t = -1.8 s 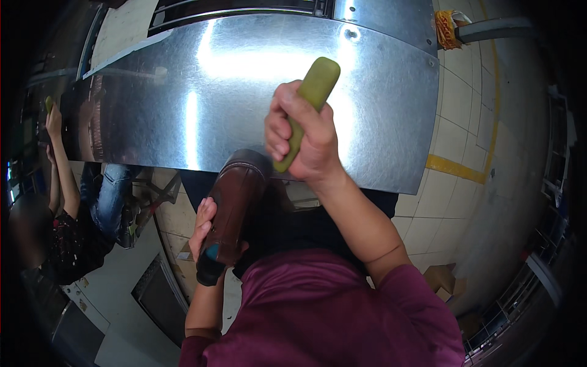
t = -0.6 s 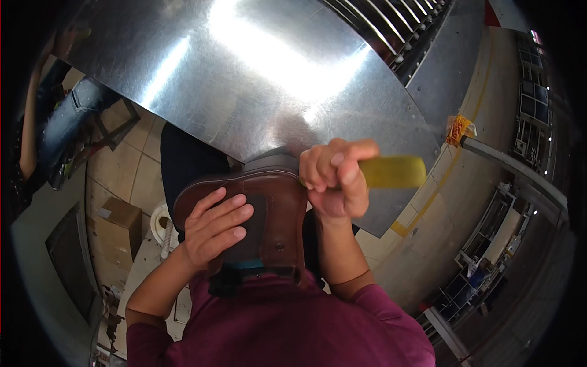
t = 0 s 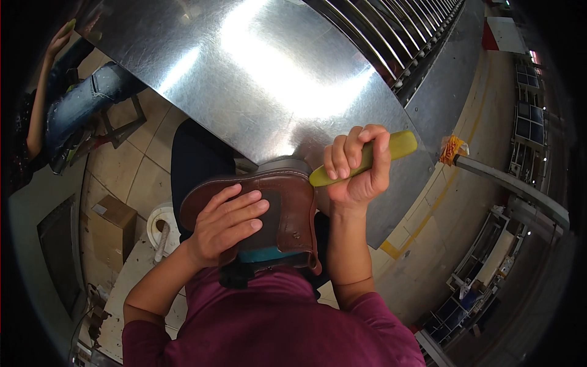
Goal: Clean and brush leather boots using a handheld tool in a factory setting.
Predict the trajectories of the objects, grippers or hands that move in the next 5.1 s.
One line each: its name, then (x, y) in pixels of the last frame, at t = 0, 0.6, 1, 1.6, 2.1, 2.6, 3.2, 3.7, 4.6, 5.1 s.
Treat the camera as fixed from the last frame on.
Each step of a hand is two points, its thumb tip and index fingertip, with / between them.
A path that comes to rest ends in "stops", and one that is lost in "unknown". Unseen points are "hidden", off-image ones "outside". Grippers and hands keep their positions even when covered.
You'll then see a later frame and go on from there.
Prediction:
olive-green handheld tool: (365, 158) (329, 139) (366, 159) (366, 164) (364, 168) (381, 147) (409, 172) (414, 189) (407, 184) (407, 185)
brown leather boot with blue last: (259, 218) (252, 220) (261, 217) (244, 215) (239, 202) (303, 191) (303, 153) (300, 112) (277, 112) (281, 119)
left hand: (249, 227)/(258, 221) (256, 231)/(261, 225) (246, 228)/(255, 219) (236, 240)/(234, 209) (236, 229)/(235, 180) (295, 211)/(288, 161) (354, 151)/(347, 77) (264, 80)/(275, 74) (231, 79)/(261, 65) (242, 87)/(267, 66)
right hand: (390, 138)/(369, 137) (330, 124)/(315, 133) (388, 138)/(363, 118) (374, 141)/(360, 142) (374, 141)/(358, 150) (378, 125)/(368, 137) (419, 156)/(412, 152) (417, 166)/(408, 175) (413, 167)/(408, 164) (413, 168)/(408, 164)

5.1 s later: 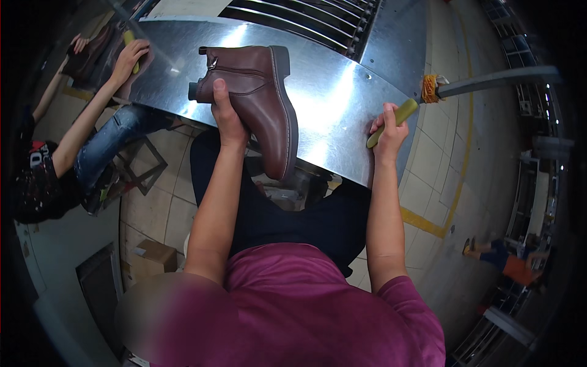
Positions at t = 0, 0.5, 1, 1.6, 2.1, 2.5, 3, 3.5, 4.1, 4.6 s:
olive-green handheld tool: (393, 123) (386, 120) (380, 112) (383, 114) (355, 66) (348, 71) stops
brown leather boot with blue last: (255, 99) (307, 107) (274, 105) (264, 112) (275, 131) (278, 144) outside outside outside outside
left hand: (217, 82)/(234, 70) (328, 80)/(286, 39) (249, 42)/(246, 24) (218, 112)/(200, 96) (259, 153)/(243, 122) (267, 161)/(248, 147) outside outside outside outside
right hand: (388, 105)/(384, 105) (382, 103)/(379, 104) (380, 94)/(371, 100) (376, 101)/(372, 104) (346, 62)/(347, 64) (339, 57)/(336, 58) (337, 57)/(333, 58) (338, 58)/(334, 58) (342, 57)/(338, 58) (343, 57)/(337, 58)

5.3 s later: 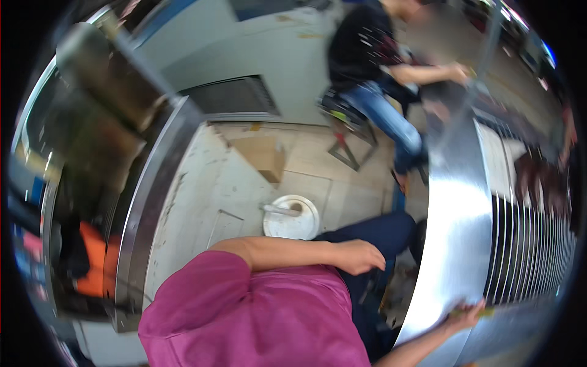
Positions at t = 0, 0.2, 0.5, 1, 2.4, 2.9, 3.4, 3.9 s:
olive-green handheld tool: (471, 314) (470, 297) (470, 308) (471, 303) (458, 320) (460, 316) stops
left hand: (368, 268)/(377, 270) (362, 249)/(365, 256) (431, 242)/(433, 247) (450, 232)/(434, 234) (466, 223)/(456, 227) (327, 284)/(318, 266) (314, 283)/(302, 272) (368, 319)/(370, 312)
right hand: (483, 298)/(479, 295) (479, 286)/(476, 286) (481, 297)/(480, 296) (480, 293)/(478, 292) (456, 323)/(464, 323) stops

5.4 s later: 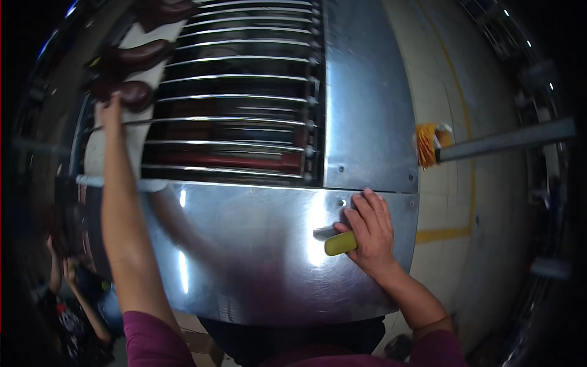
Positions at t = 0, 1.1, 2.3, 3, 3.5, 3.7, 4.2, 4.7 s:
olive-green handheld tool: (347, 242) (340, 226) (317, 288) (288, 311) (315, 313) (369, 302) (320, 310) (288, 318)
brown leather boot with yellow-green last: (121, 94) (178, 278) (242, 355) (235, 356) outside outside (256, 361) (245, 366)
left hand: (107, 91)/(103, 100) (139, 271)/(164, 236) (247, 341)/(210, 327) (247, 341)/(219, 329) (245, 349)/(230, 337) (239, 351)/(246, 343) (243, 347)/(223, 347) (243, 351)/(231, 345)
right hand: (340, 223)/(350, 211) (341, 217)/(348, 207) (301, 277)/(290, 269) (286, 286)/(272, 305) (307, 304)/(288, 294) (362, 298)/(345, 270) (308, 296)/(289, 298) (278, 302)/(270, 316)

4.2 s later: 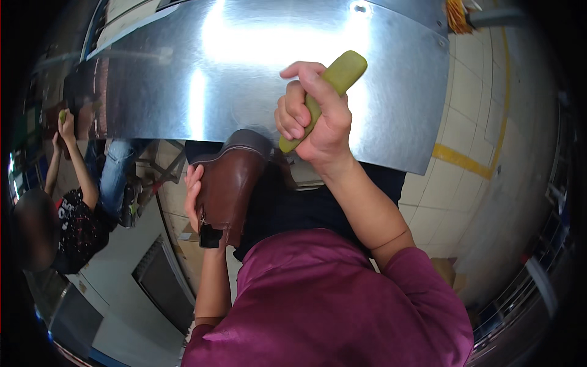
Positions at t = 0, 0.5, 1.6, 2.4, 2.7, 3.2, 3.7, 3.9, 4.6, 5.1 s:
olive-green handheld tool: (323, 100) (278, 103) (386, 110) (335, 78) (321, 78) (299, 60) (364, 106) (352, 92) (349, 81) (308, 70)
brown leather boot with yellow-green last: (229, 188) (236, 189) (259, 151) (256, 152) (255, 152) (252, 156) (254, 156) (253, 153) (257, 150) (253, 148)
left hand: (228, 192)/(202, 183) (226, 195)/(214, 184) (239, 154)/(246, 142) (257, 176)/(256, 155) (258, 182)/(254, 157) (237, 161)/(243, 148) (241, 164)/(247, 151) (245, 167)/(249, 152) (261, 176)/(258, 151) (257, 173)/(258, 153)
right hand: (307, 71)/(283, 74) (268, 79)/(256, 99) (381, 77)/(362, 87) (302, 60)/(308, 74) (285, 61)/(292, 76) (256, 56)/(264, 67) (327, 89)/(329, 100) (317, 78)/(318, 87) (324, 59)/(325, 69) (264, 71)/(277, 75)

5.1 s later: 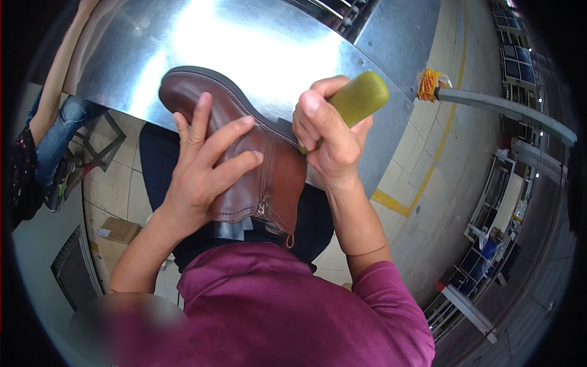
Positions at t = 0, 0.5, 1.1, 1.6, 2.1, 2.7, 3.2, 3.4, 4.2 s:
olive-green handheld tool: (345, 110) (249, 38) (175, 12) (433, 98) (367, 146) (340, 153) (356, 136) (350, 112) outside
brown leather boot with yellow-green last: (243, 154) (241, 148) (242, 138) (256, 108) (250, 101) (259, 95) (240, 101) (226, 103) (229, 103)
left hand: (237, 180)/(252, 161) (246, 183)/(263, 167) (255, 178)/(272, 158) (265, 127)/(269, 87) (273, 96)/(206, 44) (290, 85)/(208, 44) (246, 105)/(225, 71) (229, 115)/(208, 86) (251, 124)/(239, 109)
right hand: (310, 94)/(313, 101) (216, 25)/(226, 37) (145, 7)/(157, 11) (452, 61)/(434, 53) (371, 120)/(363, 111) (355, 125)/(345, 126) (356, 104)/(346, 107) (342, 77)/(332, 82) outside

